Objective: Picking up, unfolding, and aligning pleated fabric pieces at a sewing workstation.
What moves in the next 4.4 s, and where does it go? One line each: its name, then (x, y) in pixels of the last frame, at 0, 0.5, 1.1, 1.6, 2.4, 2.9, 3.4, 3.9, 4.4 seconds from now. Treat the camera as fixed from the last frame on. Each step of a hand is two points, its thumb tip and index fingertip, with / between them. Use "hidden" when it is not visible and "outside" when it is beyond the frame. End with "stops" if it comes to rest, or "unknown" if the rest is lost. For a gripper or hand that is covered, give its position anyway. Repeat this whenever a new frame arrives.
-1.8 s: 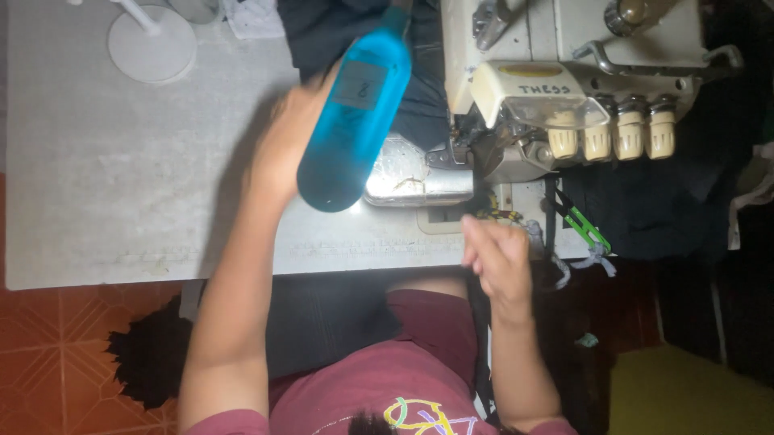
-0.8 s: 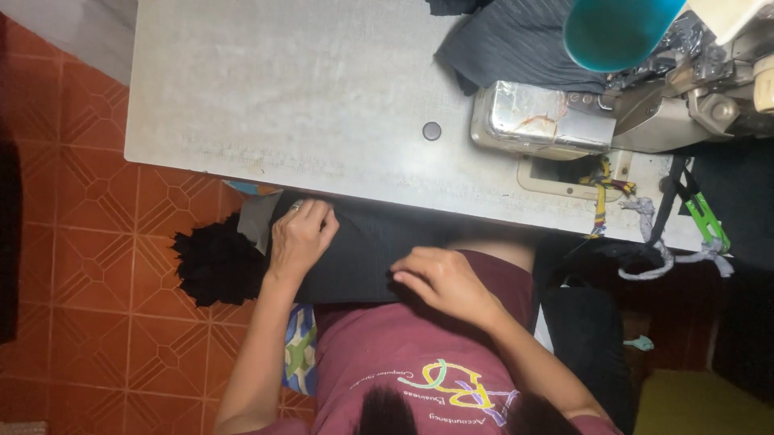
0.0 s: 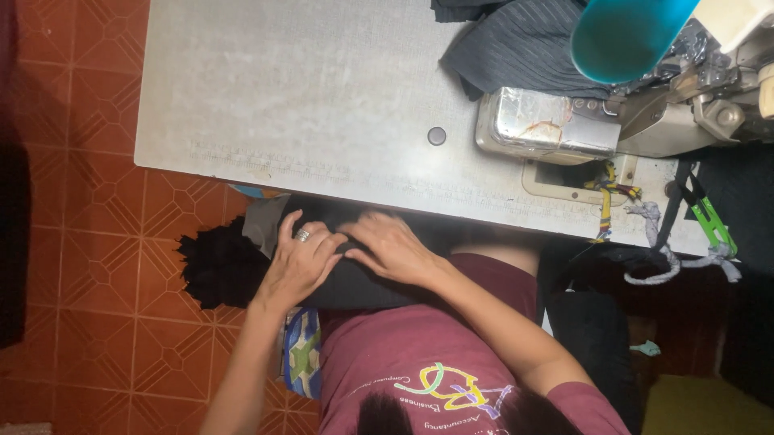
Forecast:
dark pleated fabric piece: (353, 275) (318, 272) (590, 170) (597, 172) (598, 177) (587, 177) (604, 176) (559, 143) (560, 179)
left hand: (338, 252)/(337, 242) (276, 242)/(280, 245) (629, 91)/(608, 89) (586, 125)/(565, 140) (574, 115)/(570, 124) (562, 122)/(586, 125) (578, 96)/(597, 96) outside (604, 140)/(631, 122)
right hand: (349, 253)/(344, 230) (384, 288)/(399, 275) (572, 224)/(574, 230) (610, 219)/(634, 193) (612, 222)/(619, 227) (592, 220)/(596, 217) (628, 208)/(620, 211) (578, 194)/(590, 195) (566, 238)/(578, 250)

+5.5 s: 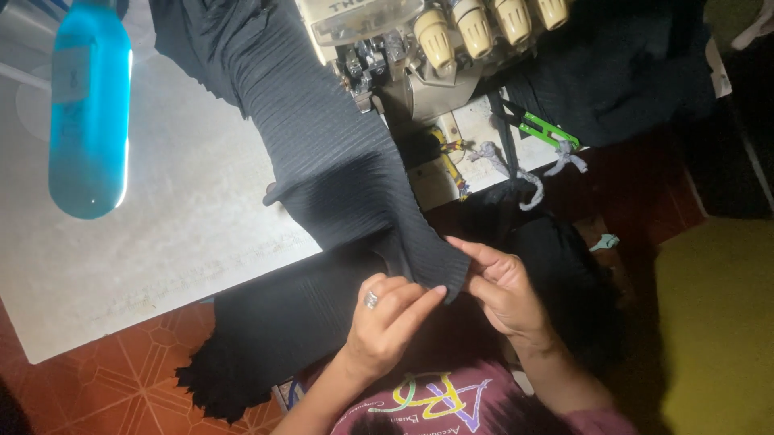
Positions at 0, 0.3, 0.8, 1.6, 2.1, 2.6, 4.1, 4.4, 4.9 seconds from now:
dark pleated fabric piece: (339, 169) (340, 167) (347, 159) (336, 141) (329, 119) (314, 52) (281, 92) stops
dark pleated fabric piece: (284, 320) (284, 320) (284, 320) (284, 320) (284, 320) (284, 320) (241, 363) (249, 375) (221, 356)
left hand: (424, 298)/(436, 287) (429, 290)/(444, 279) (399, 239)/(400, 230) (328, 182)/(348, 161) (271, 104)/(319, 77) (227, 18)/outside (237, 326)/(236, 329) (231, 358)/(216, 358) (189, 340)/(196, 327)
right hand: (453, 277)/(448, 240) (460, 275)/(451, 240) (447, 280)/(449, 266) (400, 221)/(397, 199) (369, 155)/(358, 131) (372, 171)/(349, 147) (240, 337)/(211, 319) (252, 345)/(260, 334) (252, 308)/(245, 310)

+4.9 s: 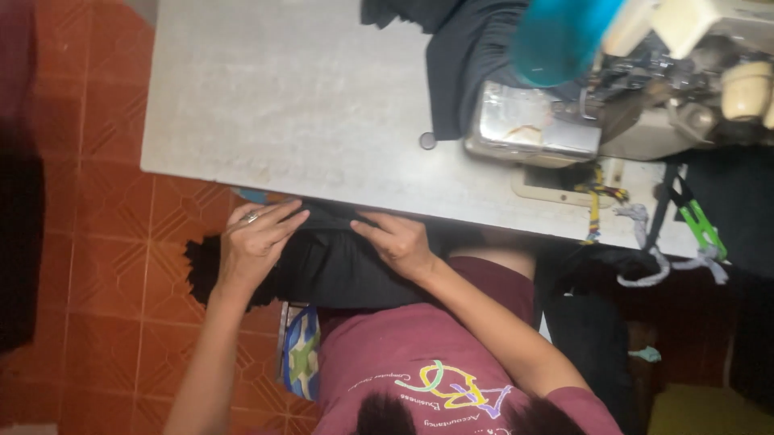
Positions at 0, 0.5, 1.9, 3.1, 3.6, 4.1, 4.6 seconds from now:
dark pleated fabric piece: (329, 256) (347, 278) (564, 175) (566, 172) (561, 148) (541, 146) (543, 149)
left hand: (295, 226)/(309, 219) (329, 274)/(336, 269) (598, 118)/(591, 109) (594, 117)/(606, 69) outside (587, 274)/(597, 267) (591, 264)/(593, 261)
right hand: (364, 230)/(355, 229) (361, 272)/(359, 264) (572, 219)/(577, 224) (578, 198)/(593, 230) (572, 185)/(576, 190) (583, 256)/(578, 242) (579, 289)/(584, 240)

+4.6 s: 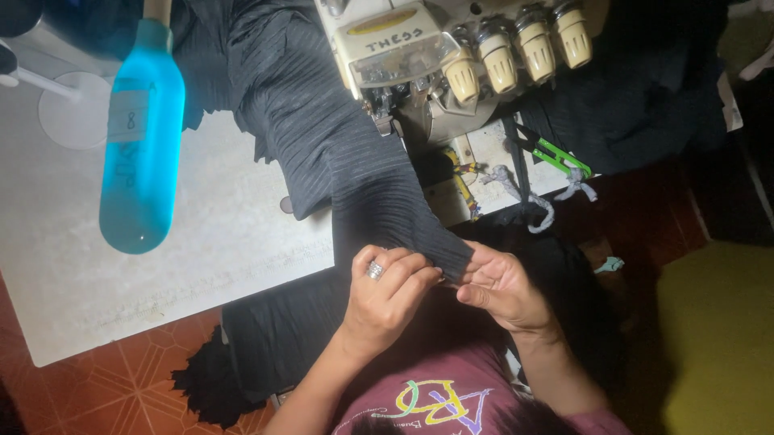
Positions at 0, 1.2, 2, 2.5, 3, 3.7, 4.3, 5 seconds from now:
dark pleated fabric piece: (363, 181) (363, 186) (335, 160) (337, 146) (299, 149) (243, 153) stops
dark pleated fabric piece: (284, 329) (284, 329) (284, 329) (284, 329) (284, 329) (232, 368) (185, 409) (165, 396)
left hand: (436, 272)/(436, 269) (444, 290)/(448, 269) (365, 205)/(379, 187) (317, 126)/(350, 109) unknown
right hand: (449, 292)/(438, 242) (463, 257)/(448, 251) (426, 232)/(426, 257) (390, 159)/(396, 198) (395, 189)/(407, 239) (304, 374)/(308, 367) (261, 358)/(240, 332) (291, 327)/(287, 317)

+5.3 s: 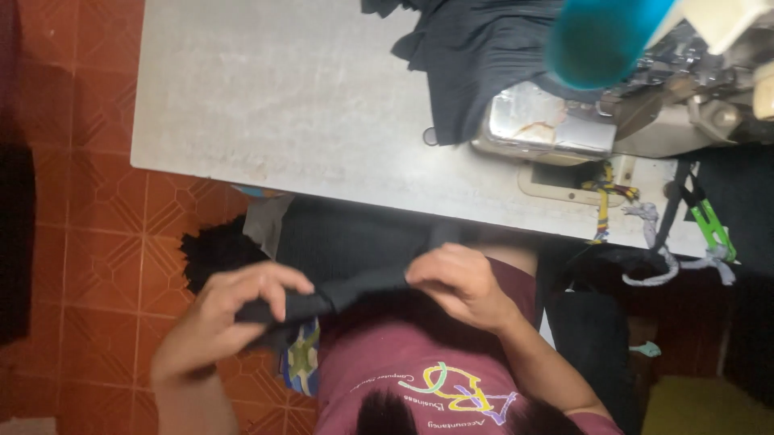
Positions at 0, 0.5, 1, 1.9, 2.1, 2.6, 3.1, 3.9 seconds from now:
dark pleated fabric piece: (351, 290) (328, 258) (344, 272) (343, 272) (321, 280) (492, 197) (572, 161) (572, 172)
left hand: (275, 308)/(282, 309) (262, 247)/(263, 258) (328, 239)/(338, 224) (323, 264)/(324, 253) (273, 276)/(275, 252) (503, 144)/(542, 140) (576, 114)/(598, 104) (591, 124)/(571, 131)
right hand: (413, 274)/(407, 277) (371, 232)/(365, 234) (359, 238)/(362, 241) (358, 262)/(358, 254) (372, 277)/(372, 270) (507, 257)/(511, 245) (576, 222)/(597, 203) (586, 215)/(590, 223)

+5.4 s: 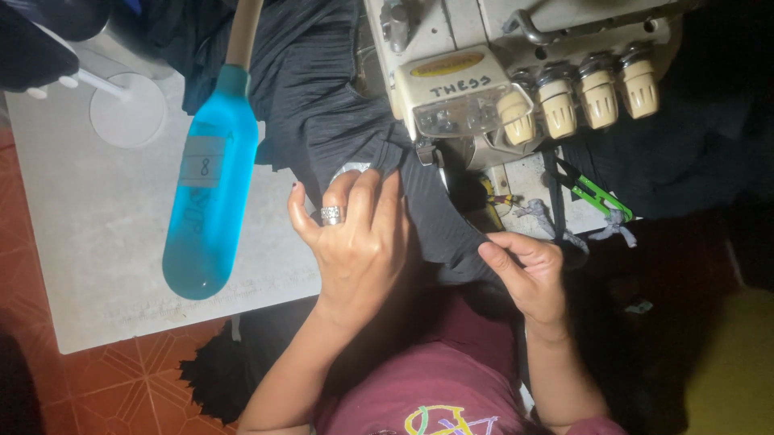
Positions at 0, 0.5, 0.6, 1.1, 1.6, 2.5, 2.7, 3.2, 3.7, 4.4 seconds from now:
dark pleated fabric piece: (429, 224) (419, 222) (400, 215) (381, 200) (386, 203) (397, 209) (395, 207) (382, 207) (369, 184) (354, 134)
left hand: (390, 197)/(393, 178) (390, 159)/(377, 114) (380, 133)/(374, 91) unknown
right hand: (483, 243)/(475, 247) (457, 251)/(462, 260) (446, 247)/(457, 263) (432, 240)/(434, 247) (466, 293)/(458, 279) (480, 315)/(469, 283) (492, 311)/(471, 284) (463, 301)/(456, 318) (444, 239)/(439, 252) (424, 191)/(437, 238)

